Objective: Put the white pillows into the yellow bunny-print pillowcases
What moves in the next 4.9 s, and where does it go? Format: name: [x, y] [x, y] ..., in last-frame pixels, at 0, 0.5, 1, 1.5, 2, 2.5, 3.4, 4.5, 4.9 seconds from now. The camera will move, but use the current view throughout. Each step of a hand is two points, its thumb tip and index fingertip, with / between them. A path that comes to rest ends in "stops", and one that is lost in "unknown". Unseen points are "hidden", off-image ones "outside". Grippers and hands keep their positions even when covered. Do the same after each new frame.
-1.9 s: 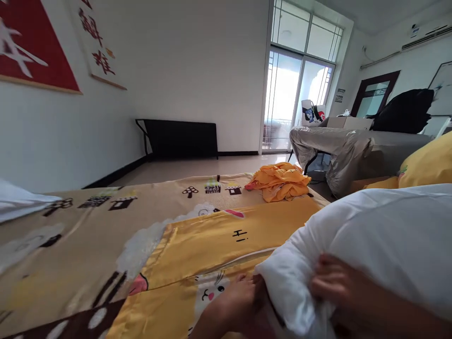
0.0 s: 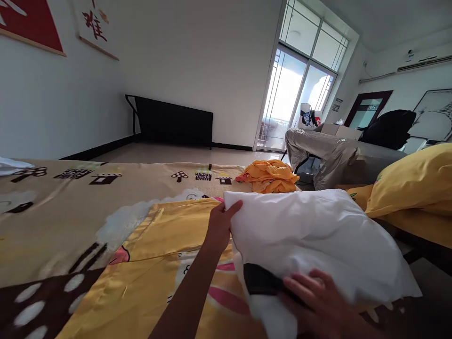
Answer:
white pillow with black tag: [314, 250] [333, 237] [338, 235] [340, 232] [332, 229] [331, 231] [332, 232] [318, 231] [326, 229]
left hand: [245, 202]/[242, 204] [272, 222]/[265, 231] [262, 219]/[254, 223] [261, 228]/[255, 227] [248, 230]/[248, 233] [254, 231]/[251, 234] [247, 233]/[237, 241] [254, 212]/[248, 221] [259, 216]/[250, 223]
right hand: [303, 304]/[285, 296] [284, 222]/[280, 228] [285, 208]/[280, 209] [299, 187]/[297, 191] [291, 193]/[289, 197] [292, 192]/[291, 195] [298, 196]/[296, 199] [287, 263]/[280, 230] [286, 219]/[284, 195]

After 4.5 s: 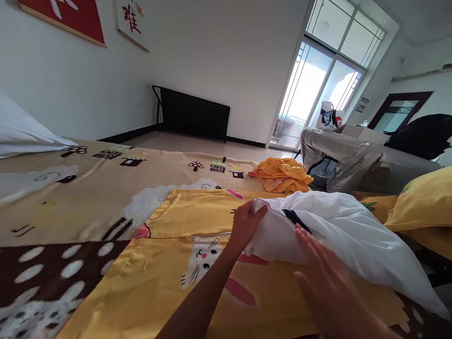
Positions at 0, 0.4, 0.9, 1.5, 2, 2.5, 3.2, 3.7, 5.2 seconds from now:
white pillow with black tag: [335, 235] [345, 234] [346, 229] [362, 200] [327, 230] [323, 230] [302, 235] [306, 226] [329, 229]
yellow bunny-print pillowcase: [233, 268] [233, 268] [233, 268] [233, 268] [233, 268] [233, 268] [197, 280] [189, 283] hidden
left hand: [268, 207]/[261, 215] [274, 212]/[264, 217] [259, 203]/[259, 201] [267, 255]/[264, 242] [270, 279]/[267, 278] [216, 234]/[228, 224] [219, 209]/[221, 210] [213, 204]/[216, 206] [245, 196]/[243, 200]
right hand: [300, 262]/[296, 228] [299, 219]/[300, 194] [311, 202]/[310, 204] [367, 171]/[374, 182] [274, 214]/[271, 216] [272, 222]/[266, 216] [248, 256]/[230, 246] [241, 225]/[235, 224] [241, 198]/[239, 196]

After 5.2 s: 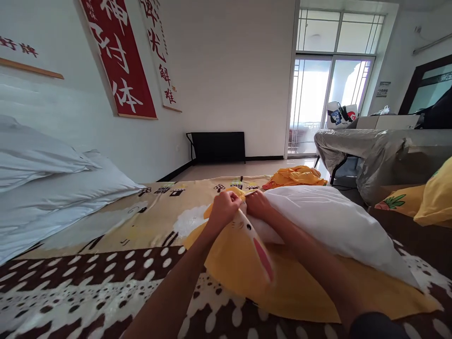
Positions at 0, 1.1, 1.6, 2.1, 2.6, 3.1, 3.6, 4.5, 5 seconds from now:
white pillow with black tag: [325, 224] [322, 228] [318, 229] [314, 230] [322, 239] [333, 238] [333, 243] [328, 237] [327, 250]
yellow bunny-print pillowcase: [268, 264] [271, 261] [271, 251] [267, 263] [236, 263] [234, 256] [241, 242] [225, 229] [248, 243]
left hand: [239, 203]/[239, 206] [232, 229]/[237, 234] [262, 249]/[248, 258] [246, 249]/[238, 262] [234, 226]/[239, 215] [245, 192]/[245, 187] [251, 206]/[254, 205] [275, 196]/[277, 196] [255, 212]/[256, 215]
right hand: [244, 206]/[244, 205] [258, 222]/[247, 219] unknown

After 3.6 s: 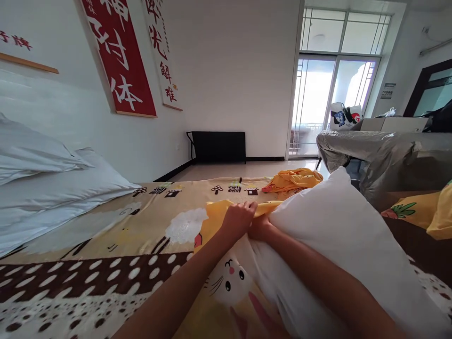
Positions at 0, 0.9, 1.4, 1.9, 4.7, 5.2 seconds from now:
white pillow with black tag: [339, 259] [330, 254] [332, 266] [328, 252] [277, 212] [277, 212]
yellow bunny-print pillowcase: [230, 273] [223, 247] [245, 264] [244, 254] [233, 229] [226, 226]
left hand: [248, 215]/[252, 213] [275, 203]/[277, 203] [253, 222]/[253, 224] [232, 243]/[237, 238] [205, 215]/[211, 217] [200, 225]/[207, 227]
right hand: [244, 230]/[243, 224] [274, 251]/[270, 252] [287, 216]/[289, 216] [291, 190]/[291, 187] [256, 225]/[262, 231] [249, 215]/[247, 211]

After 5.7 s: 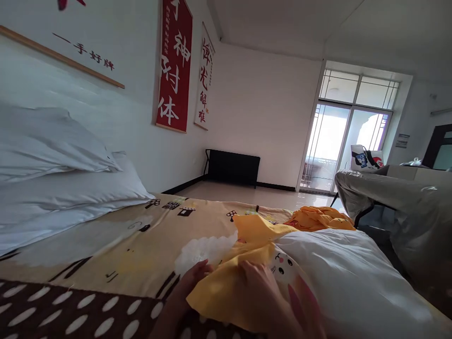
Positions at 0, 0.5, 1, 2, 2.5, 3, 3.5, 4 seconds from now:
yellow bunny-print pillowcase: [254, 275] [253, 277] [259, 274] [270, 277] [267, 276] [264, 268] [267, 266] [269, 262]
left hand: [213, 263]/[214, 277] [228, 293]/[227, 292] [241, 263]/[238, 268] [235, 254]/[233, 262] [251, 257]/[251, 263] unknown

